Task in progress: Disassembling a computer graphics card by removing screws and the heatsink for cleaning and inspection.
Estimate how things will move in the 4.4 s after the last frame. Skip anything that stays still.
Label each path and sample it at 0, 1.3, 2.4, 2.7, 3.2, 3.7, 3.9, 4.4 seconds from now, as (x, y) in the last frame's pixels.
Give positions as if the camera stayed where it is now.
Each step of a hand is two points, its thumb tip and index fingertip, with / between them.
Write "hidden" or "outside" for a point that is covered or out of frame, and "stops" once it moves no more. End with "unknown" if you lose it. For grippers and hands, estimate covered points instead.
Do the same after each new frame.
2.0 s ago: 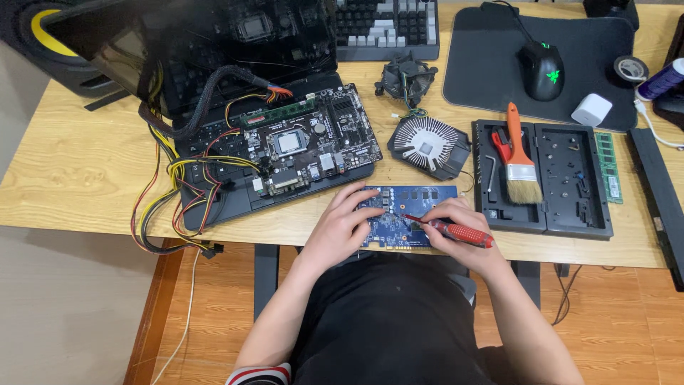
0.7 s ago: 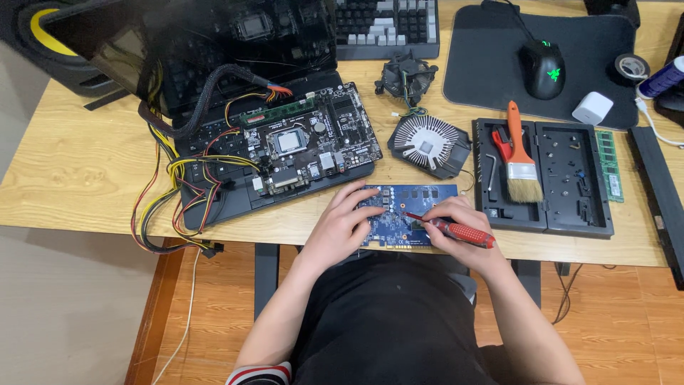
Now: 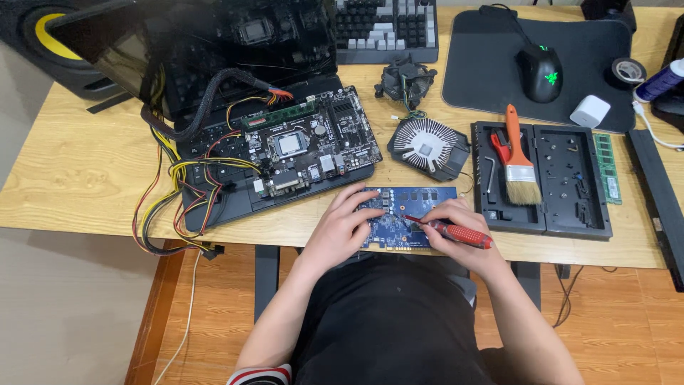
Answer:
red screwdriver: (453, 231) (454, 231) (453, 231) (452, 232) (461, 246) (450, 231) (453, 232) (443, 243)
left hand: (366, 221)/(380, 213) (365, 222)/(380, 214) (365, 223)/(379, 214) (365, 223)/(379, 214) (387, 244)/(383, 236) (370, 228)/(375, 217) (370, 230)/(379, 220) (365, 236)/(379, 235)
right hand: (425, 231)/(428, 221) (424, 232)/(426, 221) (425, 231)/(427, 223) (425, 231)/(427, 224) (429, 247)/(430, 242) (422, 228)/(425, 222) (422, 228)/(426, 223) (413, 241)/(417, 234)

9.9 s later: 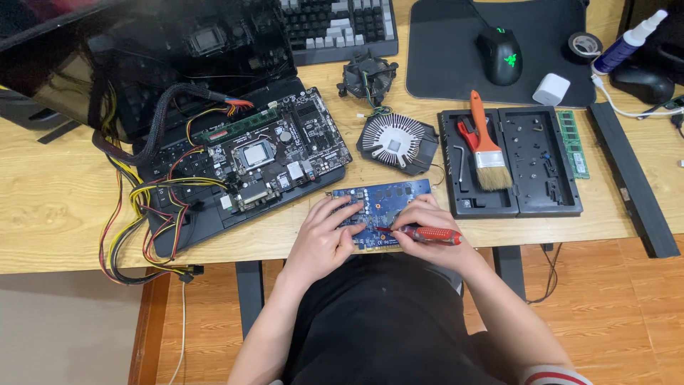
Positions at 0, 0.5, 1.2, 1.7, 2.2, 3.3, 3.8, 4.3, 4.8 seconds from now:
red screwdriver: (423, 233) (423, 234) (423, 233) (425, 233) (426, 233) (441, 229) (494, 206) (520, 145) (511, 124)
left hand: (348, 231)/(361, 228) (347, 231)/(361, 227) (347, 232)/(361, 227) (347, 232)/(361, 227) (347, 232)/(361, 227) (370, 238)/(366, 231) (360, 222)/(356, 221) (354, 219)/(344, 188) (348, 262)/(334, 204)
right hand: (395, 236)/(399, 229) (396, 236)/(399, 230) (395, 237)/(399, 230) (396, 236)/(399, 229) (396, 237)/(399, 230) (413, 233)/(409, 232) (469, 201)/(462, 200) (495, 140)/(509, 135) (484, 143)/(502, 123)

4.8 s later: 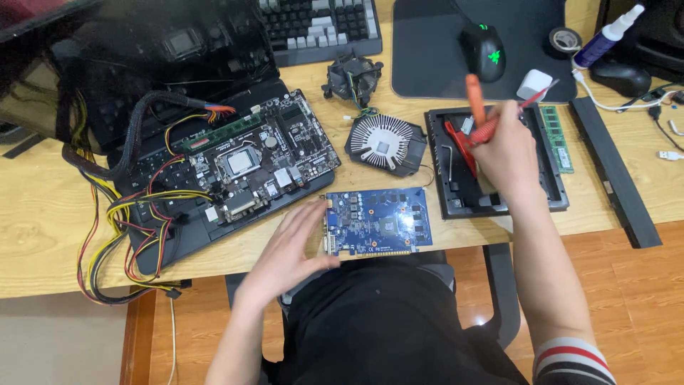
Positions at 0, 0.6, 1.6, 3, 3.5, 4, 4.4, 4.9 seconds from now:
blue graphics card: (376, 221) (377, 226) (447, 143) (436, 141) (442, 139) (447, 154) (441, 163) (423, 164)
red screwdriver: (502, 120) (487, 191) (597, 183) (565, 188) (548, 196) (582, 133) (571, 144) (596, 143)
orange-handled paintbrush: (481, 128) (478, 192) (565, 166) (535, 170) (517, 176) (546, 117) (537, 130) (564, 129)
left hand: (342, 264)/(326, 204) (333, 212)/(326, 205) (413, 147)/(406, 126) (405, 152)/(396, 133) (409, 152)/(399, 132) (411, 157)/(402, 136) (407, 159)/(401, 139) (379, 164)/(375, 144)
right hand: (476, 139)/(493, 119) (462, 191)/(483, 179) (567, 162)/(589, 153) (529, 167)/(544, 164) (522, 171)/(540, 165) (558, 112)/(575, 109) (550, 122)/(564, 119) (572, 119)/(590, 108)

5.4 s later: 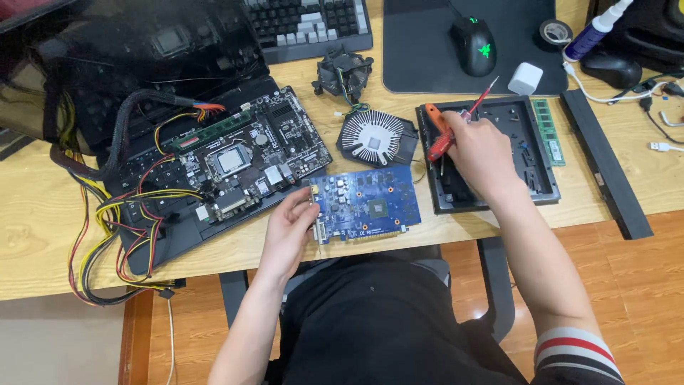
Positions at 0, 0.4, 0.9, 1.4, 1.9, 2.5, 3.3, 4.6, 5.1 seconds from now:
blue graphics card: (364, 203) (359, 213) (368, 234) (375, 227) (376, 225) (373, 229) (379, 226) (374, 223) (374, 223)
red screwdriver: (455, 127) (465, 121) (472, 132) (498, 136) (494, 189) (444, 226) (457, 202) (412, 237) (410, 237)
left hand: (315, 206)/(316, 188) (312, 211)/(309, 192) (320, 211)/(316, 209) (325, 209)/(318, 210) (331, 206)/(320, 210) (362, 257)/(358, 241) (355, 263)/(351, 229) (352, 257)/(341, 215) (353, 262)/(339, 216)
right hand: (448, 141)/(446, 116) (453, 137)/(457, 115) (458, 148)/(465, 122) (473, 127)/(484, 118) (482, 178)/(453, 177) (428, 228)/(423, 221) (440, 205)/(437, 192) (393, 247)/(388, 231) (385, 245)/(390, 231)

